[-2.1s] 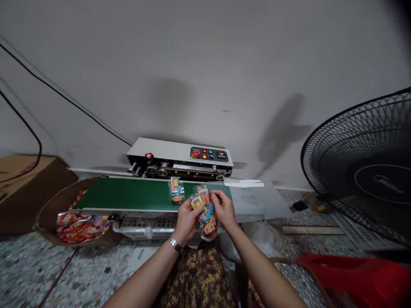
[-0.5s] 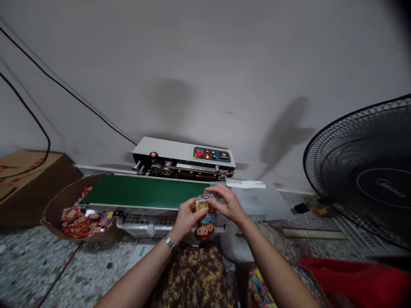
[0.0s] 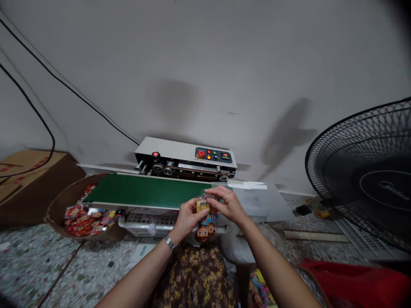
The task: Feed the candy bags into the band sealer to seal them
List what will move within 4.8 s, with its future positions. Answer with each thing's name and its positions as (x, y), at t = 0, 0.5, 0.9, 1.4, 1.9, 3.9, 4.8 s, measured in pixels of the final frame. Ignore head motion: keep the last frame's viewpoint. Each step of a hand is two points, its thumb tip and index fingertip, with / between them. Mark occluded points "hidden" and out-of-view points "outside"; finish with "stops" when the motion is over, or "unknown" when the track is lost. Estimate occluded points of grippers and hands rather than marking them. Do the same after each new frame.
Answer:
bunch of yellow and blue candy bags: (204, 218) (205, 211) (198, 211) (203, 210) (202, 212) hidden hidden
blue cartoon candy bag: hidden hidden (236, 195) (214, 193) (171, 188) hidden hidden
left hand: (209, 211)/(207, 204) (206, 205)/(203, 198) (200, 205)/(196, 200) (204, 203)/(199, 197) (204, 204)/(201, 201) (207, 229)/(209, 224) (213, 251)/(209, 240)
right hand: (209, 201)/(205, 193) (217, 201)/(215, 200) (241, 184)/(240, 188) (222, 187)/(220, 183) (240, 187)/(239, 190) (230, 207)/(232, 195) outside

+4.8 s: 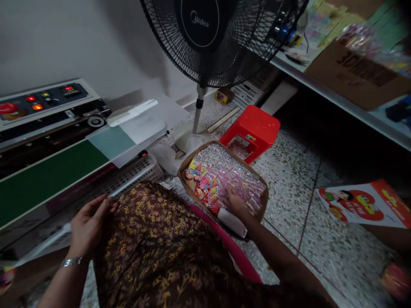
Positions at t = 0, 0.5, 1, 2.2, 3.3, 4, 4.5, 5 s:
bunch of pink and red candy bags: hidden hidden hidden (197, 183) (65, 168) (43, 174) (41, 172) (47, 182)
left hand: (112, 201)/(108, 197) (110, 202)/(105, 197) (108, 202)/(104, 197) (113, 198)/(112, 193) (52, 163)/(54, 157) (42, 169)/(39, 158) (35, 169)/(29, 160) (44, 175)/(40, 170)
right hand: (224, 198)/(225, 190) (207, 179)/(212, 168) (208, 182)/(208, 172) (199, 180)/(198, 175) (77, 142)/(84, 145) (43, 144)/(33, 137) (50, 144)/(54, 142) (121, 121)/(124, 125)

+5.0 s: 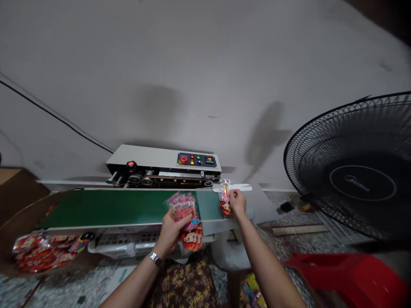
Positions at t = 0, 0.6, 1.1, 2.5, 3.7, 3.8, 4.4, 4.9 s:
bunch of pink and red candy bags: (187, 221) (187, 217) (193, 215) (185, 220) (188, 219) (188, 219) (191, 219) (188, 221)
pink and red cartoon candy bag: (225, 198) (201, 202) (151, 204) hidden hidden hidden hidden hidden
yellow and red cartoon candy bag: hidden hidden hidden (218, 200) (122, 201) (122, 201) hidden hidden
pink and red cartoon candy bag: hidden hidden hidden hidden (218, 201) (217, 201) (209, 202) (162, 202)
right hand: (231, 191)/(229, 193) (208, 194)/(208, 192) (212, 198)/(209, 200) (224, 189)/(223, 192) (223, 190)/(222, 193) (223, 191)/(222, 193) (213, 190)/(213, 187) (223, 193)/(222, 194)

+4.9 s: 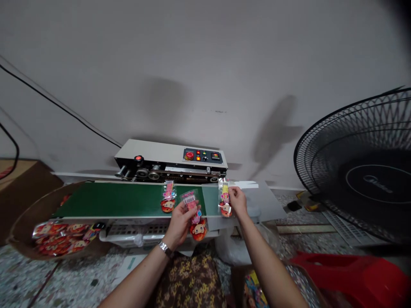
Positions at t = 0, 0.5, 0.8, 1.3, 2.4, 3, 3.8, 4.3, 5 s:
yellow and red cartoon candy bag: (225, 198) (213, 197) (177, 194) (177, 194) hidden hidden hidden hidden hidden
pink and red cartoon candy bag: hidden hidden hidden (224, 197) (150, 198) hidden hidden hidden hidden
pink and red cartoon candy bag: hidden hidden hidden hidden (226, 199) (204, 197) hidden hidden hidden
left hand: (198, 208)/(195, 201) (198, 207)/(194, 201) (197, 202)/(195, 196) (194, 203)/(193, 200) (194, 208)/(197, 204) (197, 222)/(198, 214) (209, 260)/(208, 248) (206, 257)/(204, 245) (215, 257)/(212, 244)
right hand: (229, 189)/(228, 190) (218, 187)/(219, 183) (197, 212)/(200, 200) (226, 191)/(230, 190) (227, 192)/(231, 189) (248, 211)/(250, 198) (282, 302)/(287, 288) (266, 278)/(275, 269) (263, 276)/(267, 267)

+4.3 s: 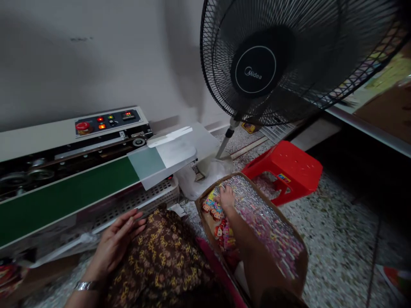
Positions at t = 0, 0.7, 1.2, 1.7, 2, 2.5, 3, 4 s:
bunch of yellow, pink and blue candy bags: hidden (213, 206) (193, 205) (118, 201) (112, 198) (97, 202) (83, 213) (71, 223)
left hand: (134, 221)/(136, 212) (140, 217)/(142, 207) (192, 211)/(184, 181) (121, 200)/(119, 187) (109, 196)/(107, 185) (101, 198)/(98, 186) (89, 207)/(89, 193) (80, 221)/(83, 200)
right hand: (216, 197)/(221, 188) (212, 198)/(215, 191) (182, 195)/(181, 180) (128, 176)/(135, 165) (126, 179)/(128, 176) (106, 187)/(101, 172) (92, 200)/(87, 185) (84, 200)/(76, 193)

